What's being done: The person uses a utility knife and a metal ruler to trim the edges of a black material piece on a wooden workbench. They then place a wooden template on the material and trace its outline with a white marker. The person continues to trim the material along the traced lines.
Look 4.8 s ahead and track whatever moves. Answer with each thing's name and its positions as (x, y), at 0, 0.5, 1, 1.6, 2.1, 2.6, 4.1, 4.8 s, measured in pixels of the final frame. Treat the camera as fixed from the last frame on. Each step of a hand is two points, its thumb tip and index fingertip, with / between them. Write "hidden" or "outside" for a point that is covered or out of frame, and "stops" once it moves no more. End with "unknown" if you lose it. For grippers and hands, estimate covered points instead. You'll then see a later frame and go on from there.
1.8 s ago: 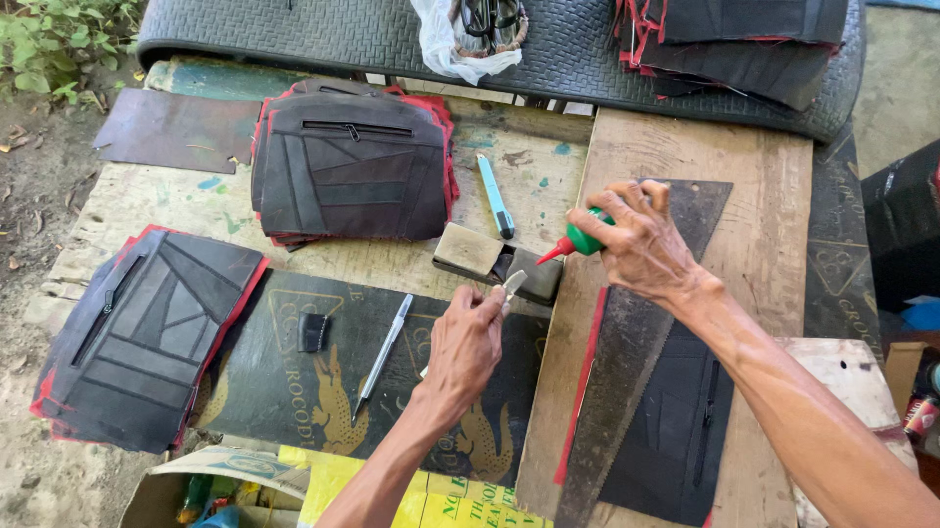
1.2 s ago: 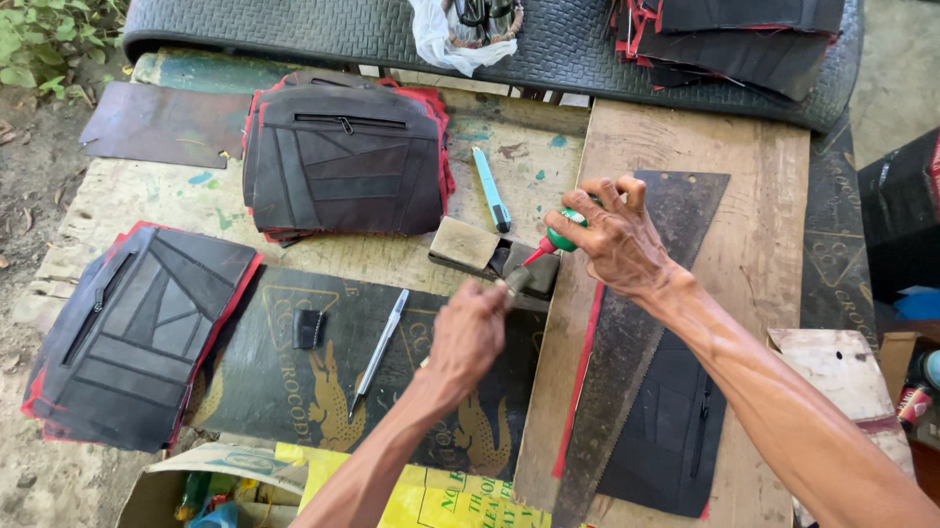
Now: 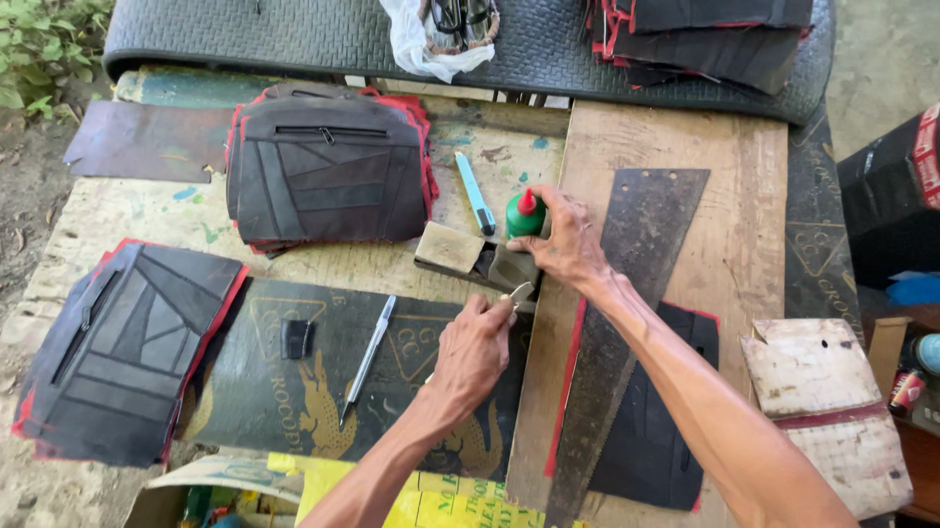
small metal cutting knife: (510, 299) (495, 293) (488, 282) (488, 283) (493, 296) (488, 296) (493, 306) (499, 314)
left hand: (508, 317)/(513, 303) (490, 301)/(495, 302) (486, 295)/(486, 288) (485, 295)/(487, 292) (499, 293)/(499, 322) (490, 305)/(494, 316) (487, 307)/(497, 325) (493, 314)/(501, 332)
right hand: (507, 245)/(529, 192) (559, 262)/(553, 252) (545, 267)/(541, 255) (544, 271)/(543, 258) stops

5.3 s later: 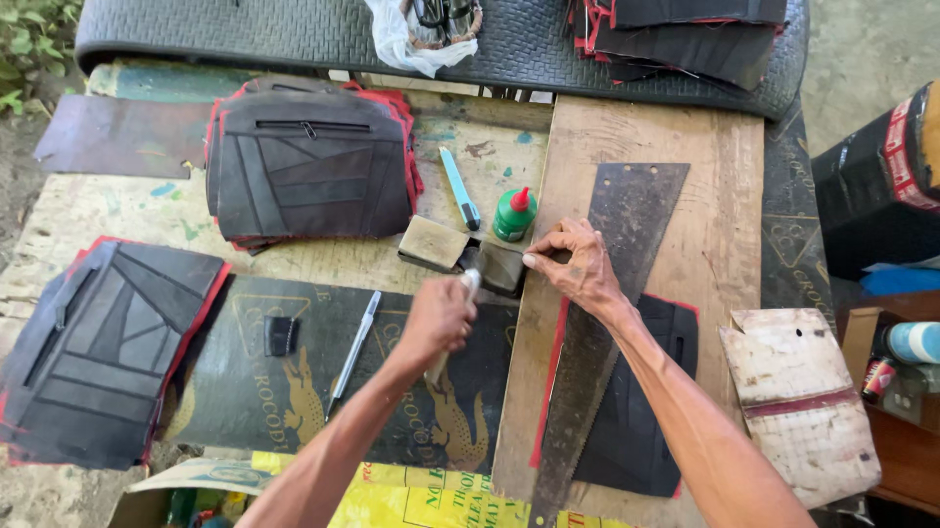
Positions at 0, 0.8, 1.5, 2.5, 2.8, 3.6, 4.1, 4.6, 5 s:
small metal cutting knife: (468, 285) (484, 302) (471, 290) (479, 295) (472, 294) (464, 286) (472, 284) (488, 295) (479, 288)
left hand: (471, 299)/(473, 304) (475, 303)/(478, 321) (464, 294)/(470, 318) (475, 294)/(479, 317) (472, 296)/(477, 316) (463, 279)/(465, 307) (469, 296)/(467, 286) (490, 309)/(484, 305) (481, 300)/(477, 293)

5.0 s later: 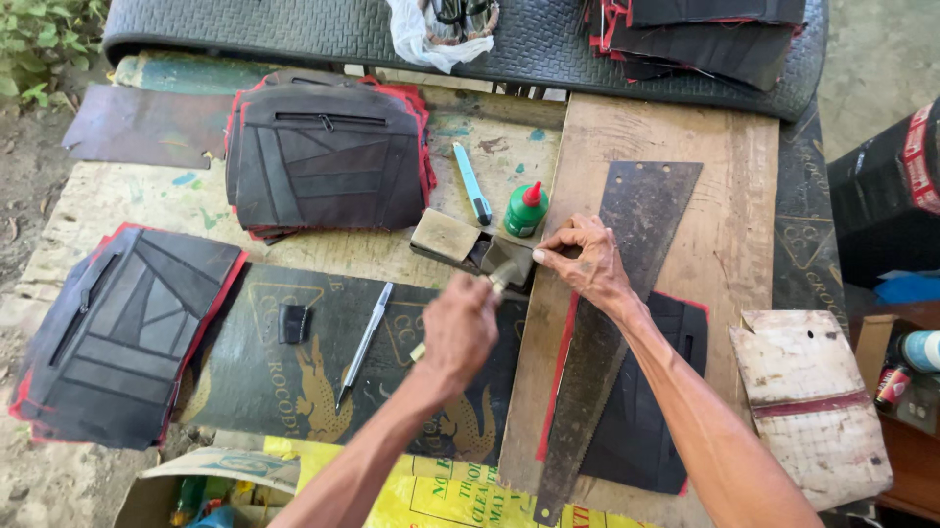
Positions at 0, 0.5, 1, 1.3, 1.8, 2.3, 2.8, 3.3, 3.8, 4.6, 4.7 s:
small metal cutting knife: (493, 283) (499, 288) (470, 272) (519, 319) (491, 353) (470, 405) (489, 408) (566, 305) (576, 295) stops
left hand: (495, 295)/(491, 288) (499, 301)/(492, 296) (474, 262)/(468, 294) (515, 318)/(506, 346) (494, 356)/(495, 346) (473, 412)/(487, 415) (495, 410)/(507, 395) (566, 311)/(572, 303) (578, 298)/(583, 299) (577, 304)/(575, 313) (577, 305)/(576, 314)
right hand: (538, 259)/(544, 250) (539, 258)/(544, 246) (537, 262)/(542, 250) (560, 249)/(555, 235) (616, 251)/(608, 233) (577, 421)/(600, 307) (568, 419)/(596, 305) stops

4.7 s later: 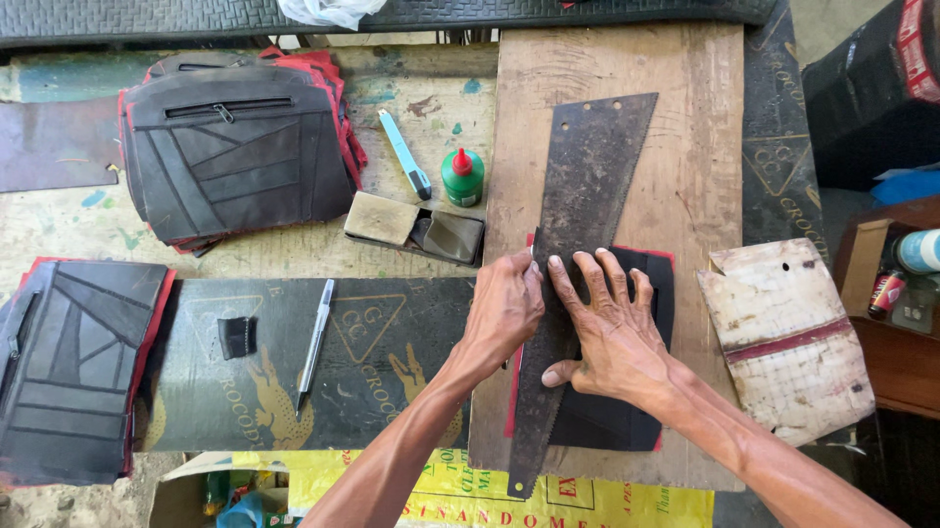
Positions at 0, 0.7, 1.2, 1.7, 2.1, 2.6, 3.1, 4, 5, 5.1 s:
small metal cutting knife: (532, 257) (528, 303) (510, 426) (522, 456) (524, 455) (526, 469) (527, 470) (528, 468) (528, 477) (527, 477)
left hand: (533, 265)/(535, 274) (529, 313)/(534, 316) (528, 447)/(503, 406) (524, 496)/(513, 435) (522, 495)/(513, 436) (523, 501)/(518, 448) (532, 499)/(518, 445) (531, 497)/(518, 446) stops

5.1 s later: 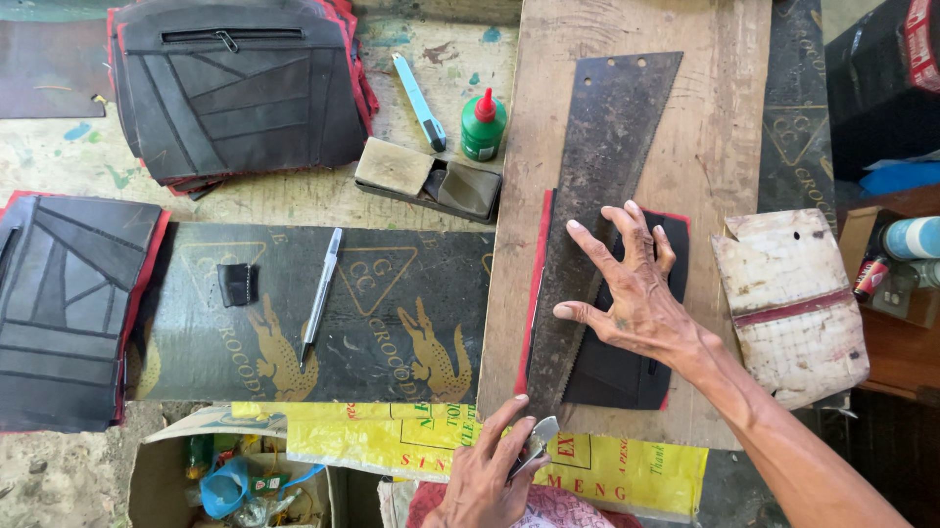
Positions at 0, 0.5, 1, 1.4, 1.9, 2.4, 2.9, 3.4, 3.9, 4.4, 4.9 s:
small metal cutting knife: (535, 443) (536, 440) (525, 432) (534, 270) (553, 218) (556, 215) (554, 225) (544, 270) (539, 294) (535, 320) (520, 397)
left hand: (542, 464)/(527, 420) (539, 461)/(528, 416) (533, 458)/(515, 408) (538, 282)/(544, 260) (553, 226)/(558, 222) (556, 229)/(553, 236) (559, 233)/(552, 248) (544, 293)/(552, 288) (538, 326)/(544, 318) (535, 350)/(546, 333) (525, 434)/(526, 389)
right hand: (559, 314)/(573, 229) (559, 340)/(573, 231) (553, 342)/(574, 228) (555, 349)/(570, 230) (556, 350)/(574, 228) (555, 347)/(574, 229) (554, 349)/(566, 227) (573, 340)/(566, 220) (558, 345)/(566, 231) (552, 361)/(563, 229) (547, 358)/(562, 227)

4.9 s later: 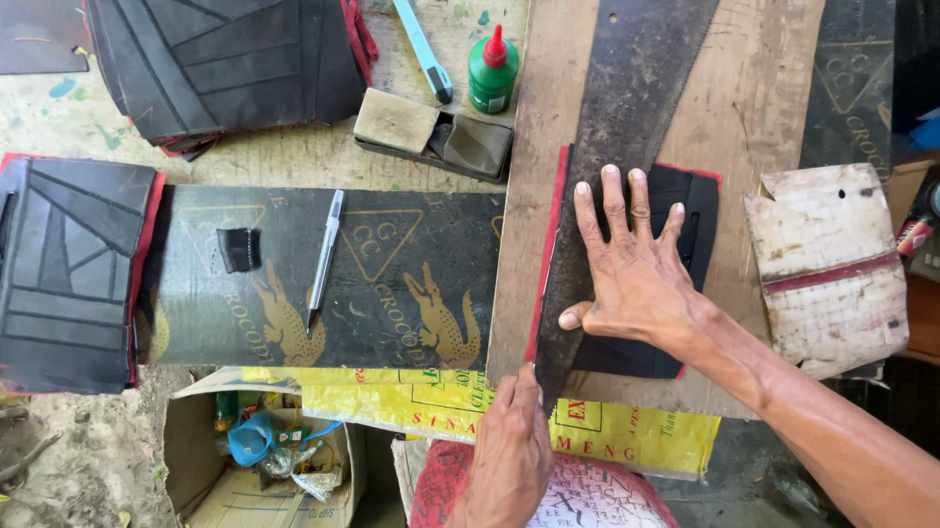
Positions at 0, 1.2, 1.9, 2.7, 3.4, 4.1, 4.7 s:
small metal cutting knife: (530, 367) (569, 172) (571, 164) (569, 172) (551, 268) (550, 275) (532, 357)
left hand: (535, 404)/(537, 359) (569, 181)/(571, 186) (570, 174)/(570, 177) (571, 193)/(568, 201) (548, 292)/(557, 289) (557, 309)/(556, 299) (533, 404)/(533, 357)

